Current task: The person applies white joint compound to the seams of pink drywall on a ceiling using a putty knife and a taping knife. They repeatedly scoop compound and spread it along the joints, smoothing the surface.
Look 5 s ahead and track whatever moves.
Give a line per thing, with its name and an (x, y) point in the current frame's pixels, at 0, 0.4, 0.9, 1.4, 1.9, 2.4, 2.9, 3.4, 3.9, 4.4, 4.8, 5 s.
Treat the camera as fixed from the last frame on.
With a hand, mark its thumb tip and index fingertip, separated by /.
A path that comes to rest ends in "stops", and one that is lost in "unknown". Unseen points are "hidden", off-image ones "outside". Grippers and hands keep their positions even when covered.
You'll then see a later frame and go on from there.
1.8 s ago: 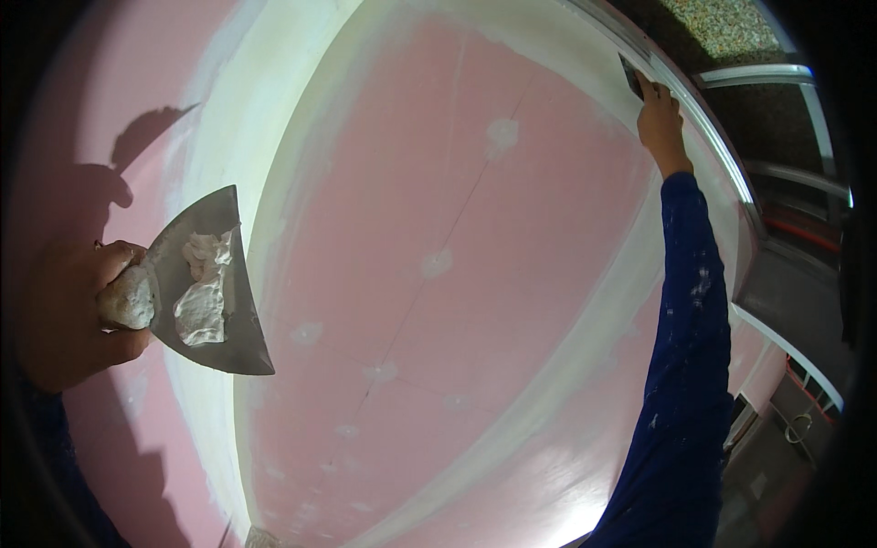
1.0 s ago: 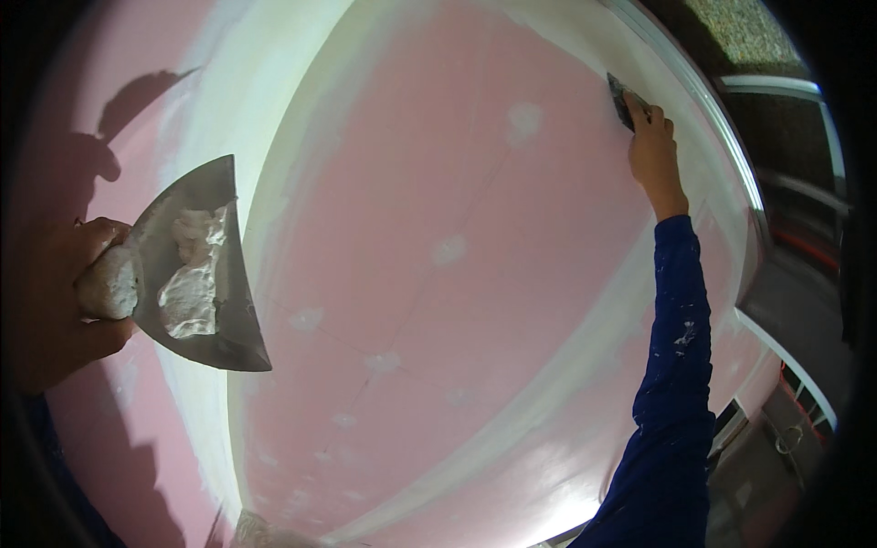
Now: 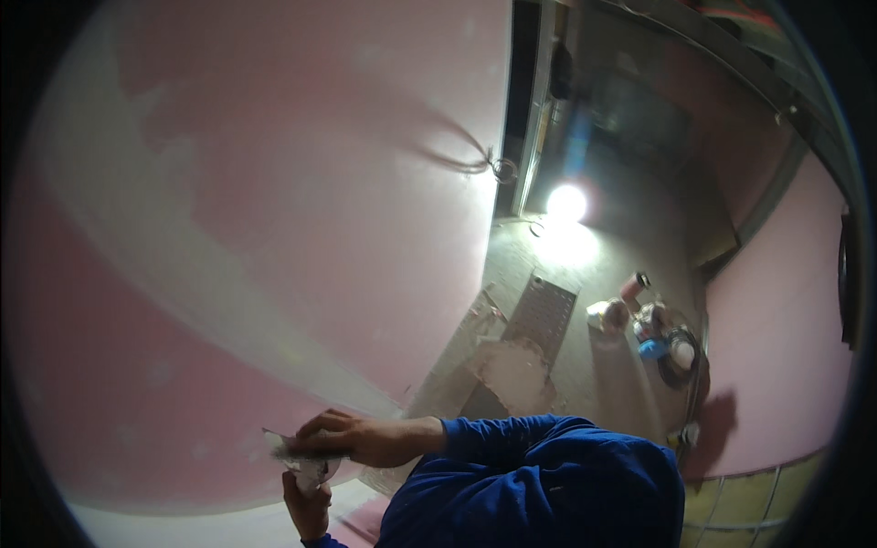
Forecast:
wide putty knife with white handle: (304, 466) (343, 443) (361, 444) (395, 430) (397, 418) (396, 418) (349, 473) (353, 445) (344, 461) (336, 477) (330, 488) (336, 478)
dark rectangular scraper blade: (310, 447) (385, 430) (489, 323) (450, 400) (438, 381) (441, 369) (399, 315) (177, 10) hidden hidden hidden hidden
left hand: (321, 486)/(305, 477) (362, 467)/(346, 453) (369, 468)/(357, 453) (380, 460)/(366, 435) (384, 456)/(366, 428) (382, 460)/(359, 434) (363, 499)/(340, 490) (370, 467)/(357, 465) (369, 487)/(366, 491) (365, 503)/(361, 505) (359, 511)/(352, 511) (359, 506)/(353, 503)
right hand: (340, 450)/(290, 446) (405, 435)/(366, 427) (491, 339)/(485, 325) (469, 411)/(433, 418) (472, 391)/(439, 417) (475, 369)/(448, 406) (417, 303)/(390, 305) (205, 29)/(185, 22) unknown

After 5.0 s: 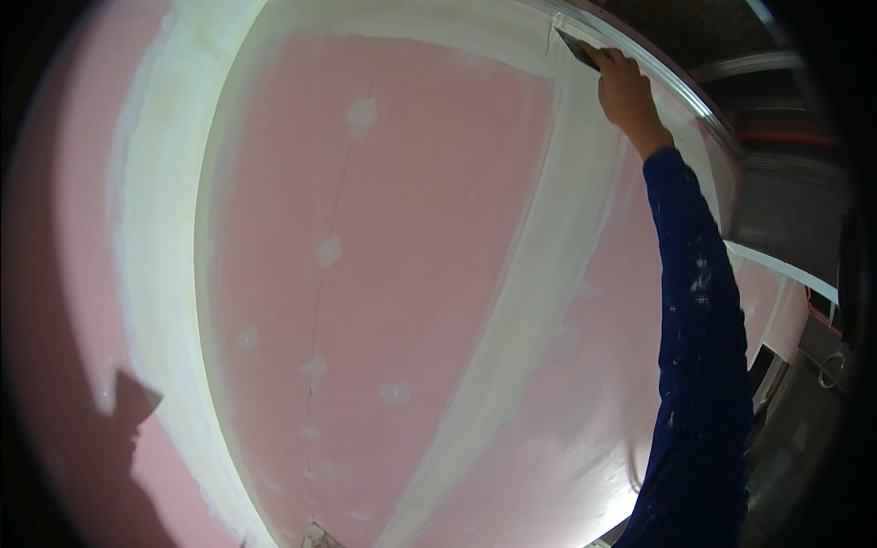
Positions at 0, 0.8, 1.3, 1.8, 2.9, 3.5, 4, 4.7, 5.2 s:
wide putty knife with white handle: (321, 540) (303, 546) (317, 547) outside (321, 547) (331, 547) outside outside outside
dark rectangular scraper blade: (580, 49) (568, 27) (564, 32) (565, 13) (607, 47) (601, 52) (602, 46) (644, 77) (641, 67)
right hand: (603, 76)/(580, 42) (591, 51)/(564, 25) (592, 53)/(564, 25) (580, 42)/(557, 17) (623, 77)/(605, 46) (625, 74)/(602, 43) (621, 74)/(598, 45) (662, 98)/(645, 69) (657, 100)/(638, 70)

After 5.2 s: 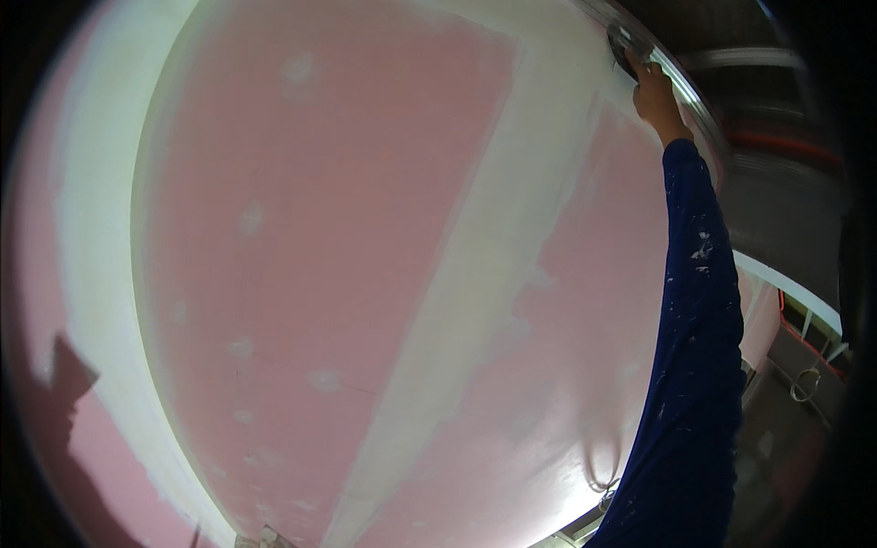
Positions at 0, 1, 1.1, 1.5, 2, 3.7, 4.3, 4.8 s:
wide putty knife with white handle: (273, 540) outside (281, 547) (292, 542) (270, 540) (410, 547) outside outside
dark rectangular scraper blade: (626, 49) (623, 43) (621, 53) (615, 110) (656, 107) outside outside outside
left hand: outside outside outside outside outside outside/(379, 547) outside/(389, 542) outside/(393, 539)
right hand: (640, 84)/(623, 51) (639, 76)/(624, 42) (636, 83)/(619, 49) (641, 133)/(619, 94) (646, 120)/(650, 99) outside/(465, 541) outside outside

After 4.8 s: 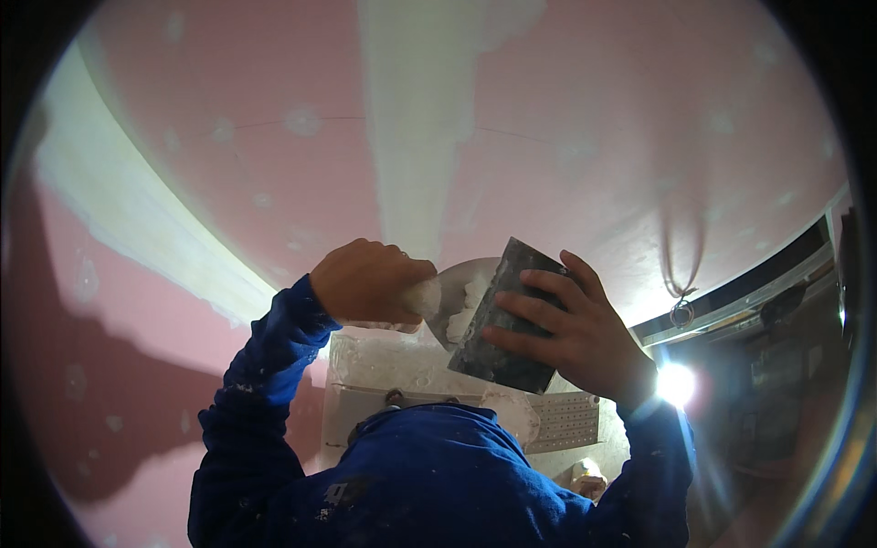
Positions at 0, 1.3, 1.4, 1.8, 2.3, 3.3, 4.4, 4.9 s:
wide putty knife with white handle: (454, 301) (478, 307) (475, 306) (441, 278) (448, 310) (442, 314) (339, 155) outside
dark rectangular scraper blade: (513, 316) (542, 320) (528, 325) (569, 297) (502, 331) (533, 317) (612, 203) hidden
left hand: (410, 320)/(420, 282) (435, 323)/(448, 286) (435, 324)/(446, 287) (400, 305)/(401, 272) (419, 348)/(414, 321) (378, 336)/(398, 299) (290, 199)/(303, 158) outside
right hand: (531, 347)/(493, 334) (562, 348)/(525, 343) (549, 348)/(511, 344) (582, 311)/(553, 294) (483, 346)/(481, 316) (544, 358)/(507, 350) (624, 232)/(606, 196) unknown

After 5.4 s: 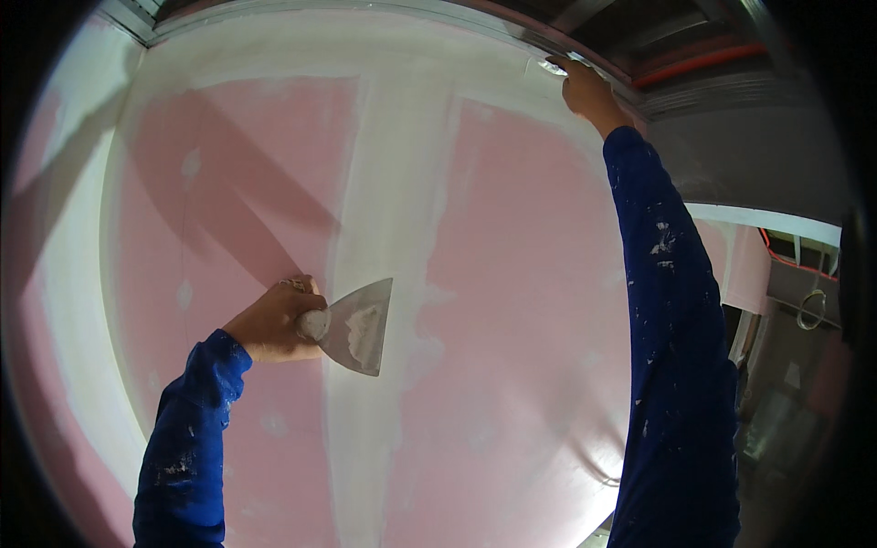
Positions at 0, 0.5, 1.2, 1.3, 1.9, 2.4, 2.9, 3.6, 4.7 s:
wide putty knife with white handle: (352, 326) (349, 332) (350, 324) (352, 325) (354, 328) (351, 326) (351, 325) (325, 323) (339, 323)
dark rectangular scraper blade: (558, 64) (547, 46) (548, 62) (548, 46) (547, 117) (538, 42) (526, 111) (570, 70) (569, 57)
left hand: (327, 347)/(321, 328) (326, 354)/(317, 331) (327, 350)/(317, 328) (327, 349)/(318, 326) (328, 351)/(319, 328) (328, 347)/(317, 327) (326, 347)/(316, 326) (318, 341)/(303, 322) (324, 343)/(307, 325)
right hand: (568, 79)/(548, 61) (565, 76)/(546, 52) (571, 81)/(550, 55) (567, 73)/(548, 48) (579, 133)/(547, 109) (559, 65)/(533, 41) (564, 124)/(528, 102) (590, 95)/(573, 68) (583, 84)/(565, 59)

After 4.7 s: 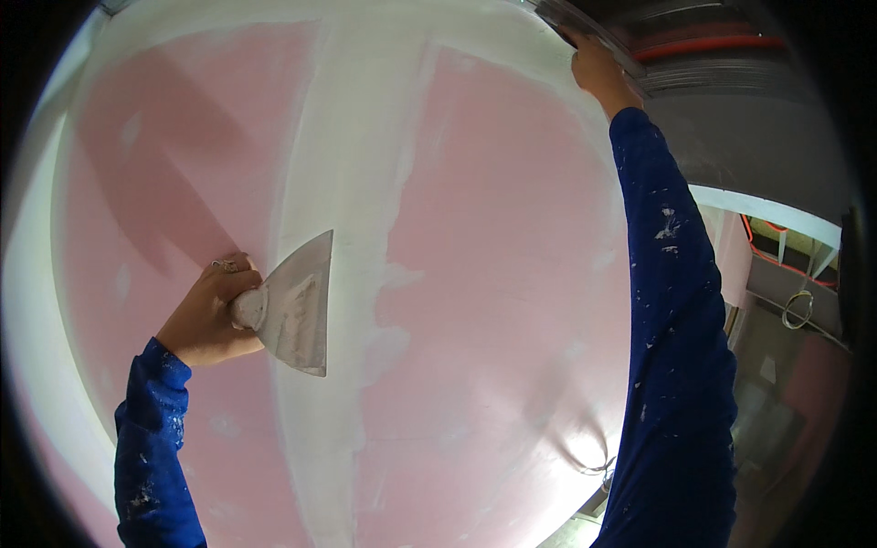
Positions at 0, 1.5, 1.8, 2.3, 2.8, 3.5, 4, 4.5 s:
dark rectangular scraper blade: (563, 23) (566, 26) (554, 76) (609, 66) (603, 66) (604, 63) (586, 116) (631, 80)
right hand: (577, 52)/(559, 24) (583, 53)/(561, 25) (583, 95)/(553, 64) (620, 85)/(603, 60) (617, 89)/(597, 59) (616, 83)/(602, 57) (610, 134)/(585, 106) (637, 90)/(629, 72)

